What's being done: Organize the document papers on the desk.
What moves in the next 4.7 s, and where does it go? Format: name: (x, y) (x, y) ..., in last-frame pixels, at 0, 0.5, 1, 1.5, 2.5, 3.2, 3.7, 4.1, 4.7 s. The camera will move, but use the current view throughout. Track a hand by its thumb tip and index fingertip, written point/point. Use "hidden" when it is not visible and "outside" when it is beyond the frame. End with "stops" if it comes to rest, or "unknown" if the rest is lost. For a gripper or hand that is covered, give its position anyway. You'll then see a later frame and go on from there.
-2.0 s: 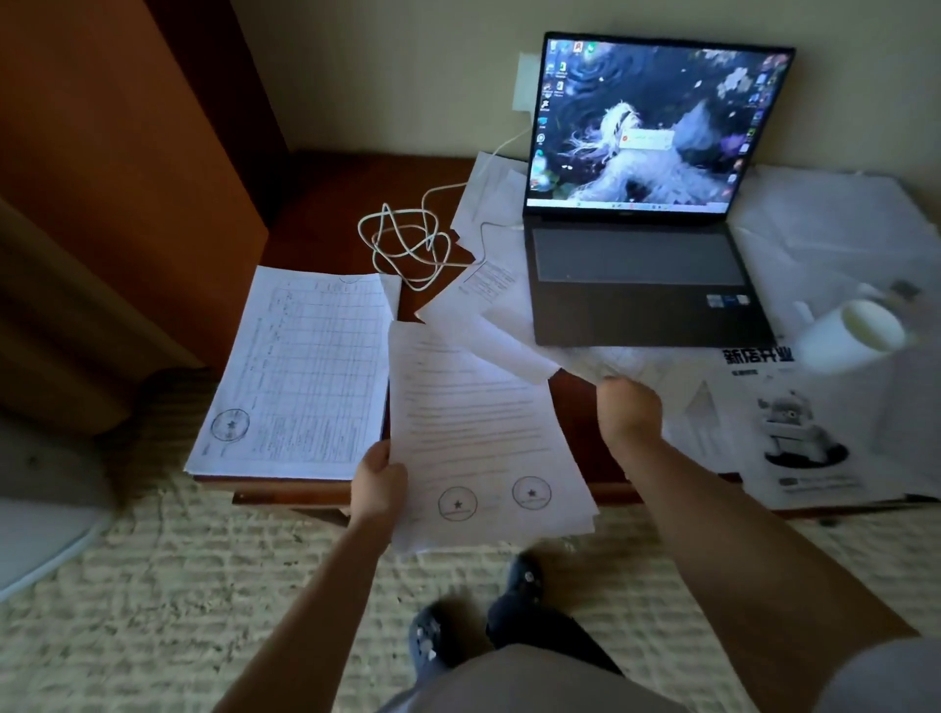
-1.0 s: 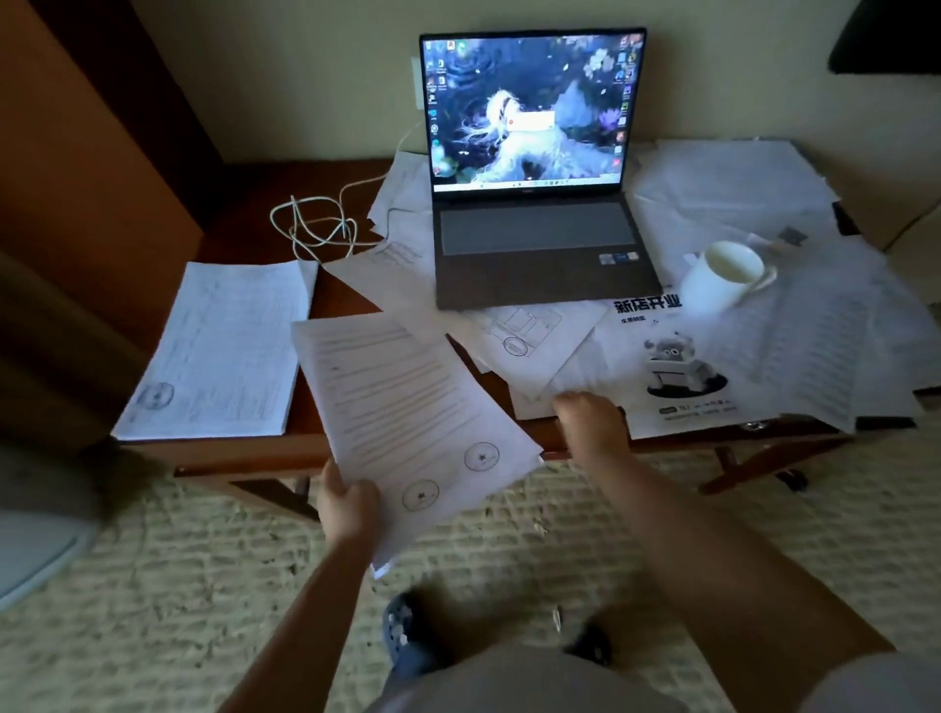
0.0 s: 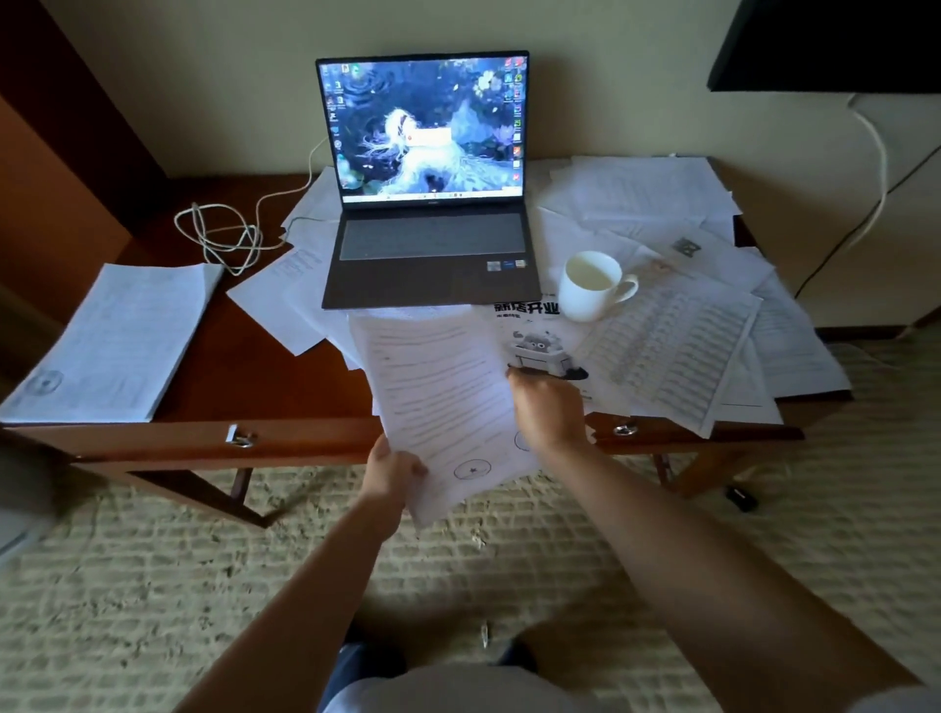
stack of white documents: (448, 404) (387, 356) (465, 305) (530, 339) (679, 408) (672, 399) (708, 440) (714, 456) (666, 455)
table sheet with red stamp: (676, 341) (676, 341) (676, 341) (680, 340) (801, 331) (754, 368) (708, 430) (706, 448) (724, 411)
left hand: (413, 475)/(423, 443) (349, 440)/(345, 411) (405, 368)/(421, 354) (475, 391)/(482, 383) (623, 446)/(605, 398) (667, 407)/(662, 429) (707, 452)/(686, 450) (680, 430)/(648, 448) (646, 427)/(655, 448)
right hand: (534, 433)/(520, 412) (551, 398)/(549, 401) (548, 374)/(548, 357) (670, 404)/(709, 406) (900, 383)/(877, 381) (823, 445)/(823, 436) (846, 444)/(830, 441) (829, 441)/(822, 442) (862, 447)/(837, 434)

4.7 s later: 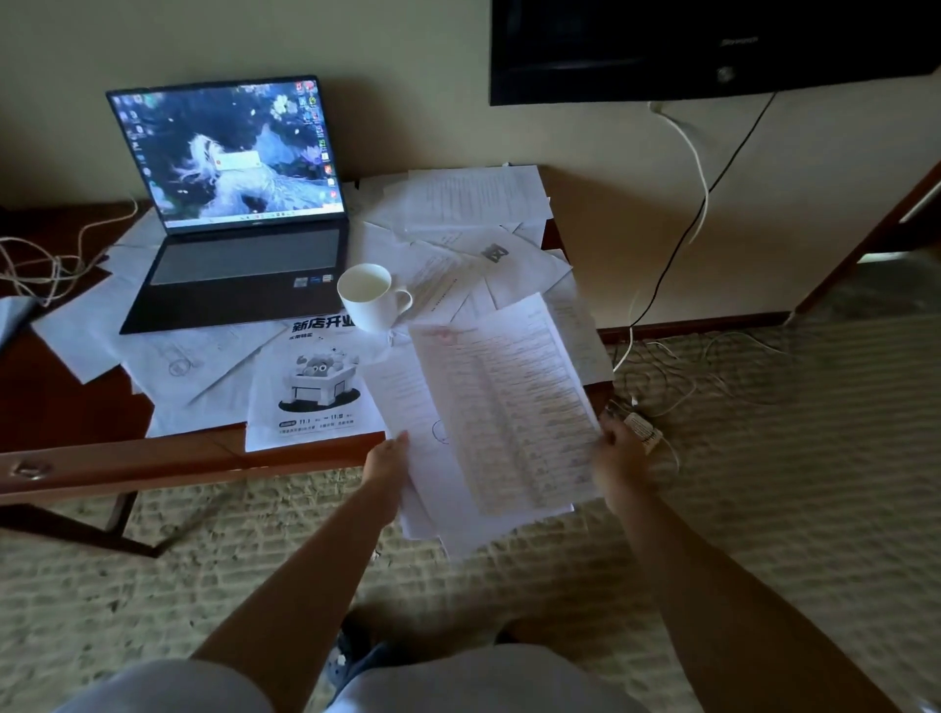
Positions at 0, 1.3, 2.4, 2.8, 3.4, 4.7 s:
stack of white documents: (426, 456) (437, 417) (411, 468) (448, 436) (468, 269) (495, 265)
table sheet with red stamp: (507, 409) (588, 471) (433, 460) (445, 429) (472, 271) (492, 251)
left hand: (405, 431)/(418, 450) (383, 423)/(394, 408) (391, 421)/(393, 417) (392, 422)/(385, 417) (425, 304)/(418, 281) (464, 285)/(460, 275)
right hand: (605, 434)/(593, 424) (574, 377)/(570, 379) (413, 357)/(411, 335) (506, 418)/(524, 417) (539, 289)/(526, 254) (543, 284)/(558, 256)

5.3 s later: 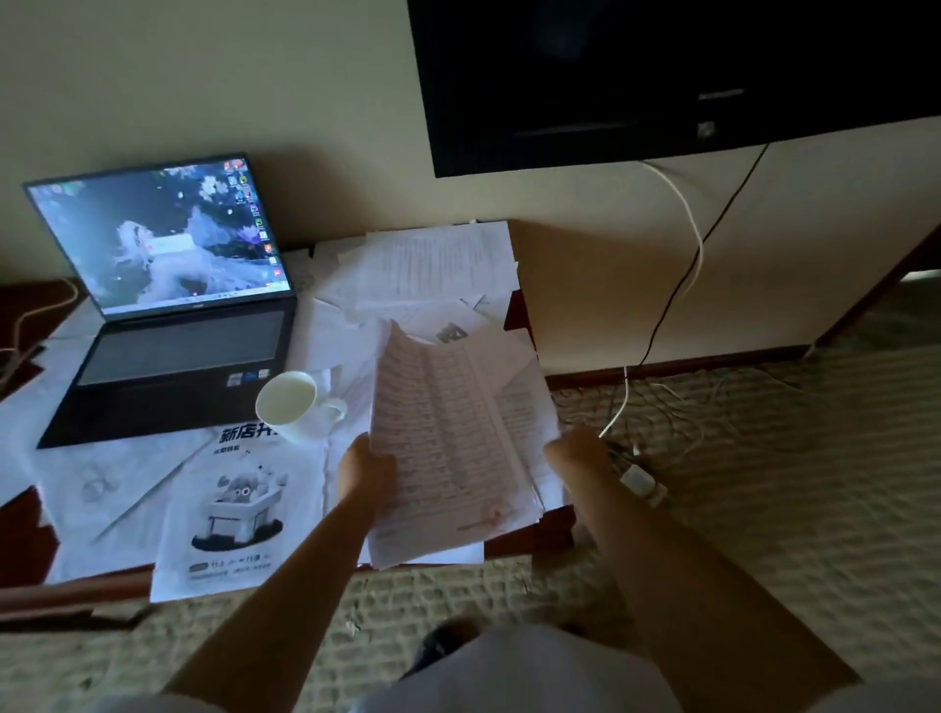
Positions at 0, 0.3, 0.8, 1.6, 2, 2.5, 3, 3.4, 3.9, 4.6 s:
stack of white documents: (444, 448) (451, 448) (464, 434) (483, 449) (481, 444) (450, 410) (416, 413) (423, 411) (409, 395) (462, 405)
table sheet with red stamp: (444, 448) (451, 448) (464, 434) hidden hidden hidden hidden hidden hidden hidden
sheet of printed paragraphs: (526, 412) (528, 389) (581, 326) (485, 440) (483, 441) (452, 412) (417, 417) (424, 415) (412, 396) hidden
sheet with two large characters: (448, 331) (448, 331) (448, 331) (448, 331) (448, 331) (448, 331) (467, 360) (479, 327) (521, 295) (470, 405)
left hand: (395, 455)/(398, 451) (406, 473)/(408, 465) (415, 459)/(422, 445) (437, 465)/(447, 466) (441, 444)/(446, 452) (396, 421)/(402, 403) (366, 429)/(371, 419) (375, 439)/(377, 414) (359, 414)/(357, 370) (377, 382)/(421, 404)
right hand: (553, 449)/(554, 449) (571, 404)/(571, 402) (648, 356)/(644, 346) (560, 437)/(543, 428) (548, 444)/(542, 428) (501, 399)/(501, 396) (497, 376)/(528, 381) (509, 335)/(515, 336) (589, 266)/(588, 244) (523, 349)/(529, 341)

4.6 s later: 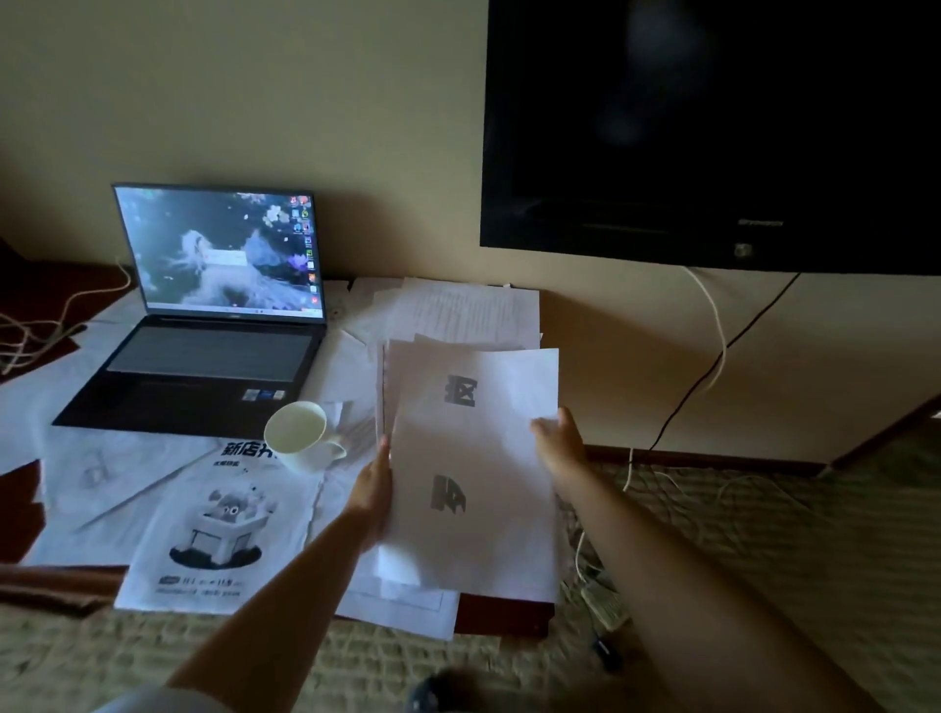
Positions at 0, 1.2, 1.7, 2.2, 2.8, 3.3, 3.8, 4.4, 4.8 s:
stack of white documents: (463, 470) (451, 424) (447, 429) (431, 417) (429, 381) (438, 407) (449, 445) (468, 523) (464, 528)
sheet with two large characters: (470, 468) (433, 459) (422, 472) (397, 437) (390, 372) (400, 401) (442, 479) hidden hidden
mostly blank sheet with narrow table: (498, 517) (498, 517) (498, 517) (498, 517) (488, 492) (507, 476) (614, 448) (482, 517) (461, 522)
left hand: (387, 432)/(424, 461) (418, 397)/(390, 375) (408, 424)/(386, 406) (401, 454)/(383, 439) (361, 432)/(373, 419) (375, 465)/(385, 453) (395, 533)/(407, 519) (393, 540)/(417, 578) (426, 572)/(422, 563)
right hand: (533, 426)/(540, 418) (516, 372)/(534, 345) (476, 392)/(485, 393) (462, 457)/(468, 450) (489, 486)/(503, 480) (547, 458)/(553, 458) (674, 513)/(685, 504) (560, 553)/(564, 530) (531, 583)/(527, 552)

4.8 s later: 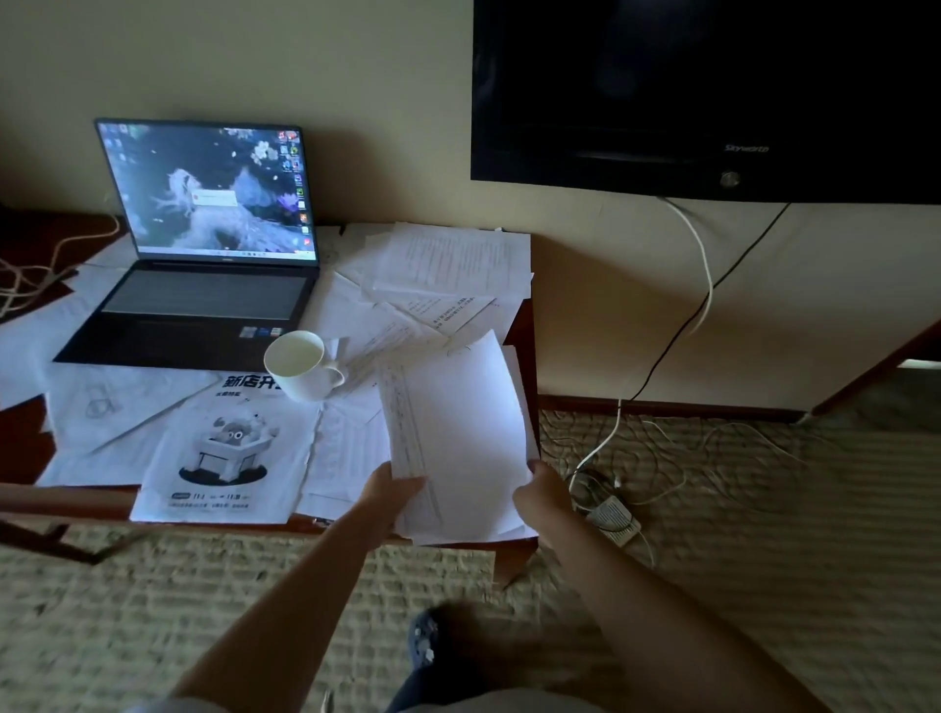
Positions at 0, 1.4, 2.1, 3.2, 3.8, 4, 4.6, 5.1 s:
stack of white documents: (459, 445) (458, 338) (453, 340) (525, 404) (461, 407) (464, 422) (495, 437) (502, 436)
mostly blank sheet with narrow table: (456, 437) (452, 337) (451, 338) (525, 404) (458, 405) (459, 420) (495, 433) (503, 429)
sheet with striped rows: (357, 441) (357, 441) (357, 441) (390, 429) (367, 392) (368, 414) (427, 450) (430, 442)
left hand: (423, 483)/(420, 478) (426, 342)/(396, 331) (422, 361)/(407, 357) (393, 464)/(407, 443) (403, 393)/(403, 400) (432, 399)/(432, 410) (484, 411)/(467, 402) (451, 376)/(466, 382)
right hand: (522, 492)/(518, 468) (496, 318)/(517, 315) (493, 375)/(516, 356) (569, 442)/(567, 434) (481, 437)/(478, 425) (470, 436)/(480, 416) (513, 419)/(505, 436) (494, 433)/(495, 453)

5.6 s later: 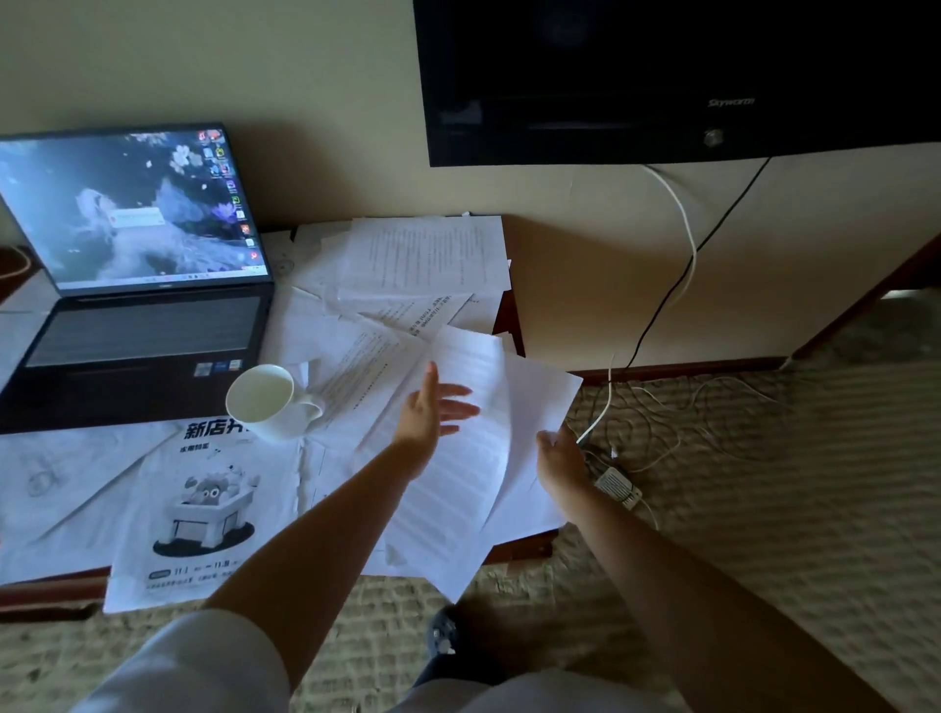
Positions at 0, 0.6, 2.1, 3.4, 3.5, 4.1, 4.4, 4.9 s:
stack of white documents: (522, 448) (509, 471) (447, 321) (518, 405) (536, 408) (563, 446) (564, 469) (524, 527)
mostly blank sheet with narrow table: (529, 426) (528, 420) (429, 210) hidden hidden hidden hidden hidden
sheet with striped rows: (448, 463) (446, 461) (469, 371) (519, 410) (536, 412) (569, 454) (574, 481) hidden
form sheet with border: (403, 628) (403, 628) (403, 628) (403, 628) (395, 535) (441, 564) (468, 704) outside
left hand: (435, 366)/(470, 393) (441, 437)/(425, 407) (413, 384)/(374, 359) (429, 472)/(403, 436) (466, 507)/(429, 447) (417, 583)/(448, 496) (399, 503)/(404, 478) (554, 565)/(560, 533)
right hand: (543, 434)/(538, 439) (507, 424)/(520, 432) (525, 384)/(533, 375) (563, 426)/(568, 420) (575, 433)/(583, 428) (610, 468)/(607, 459) (613, 491)/(612, 481) (585, 511)/(570, 519)

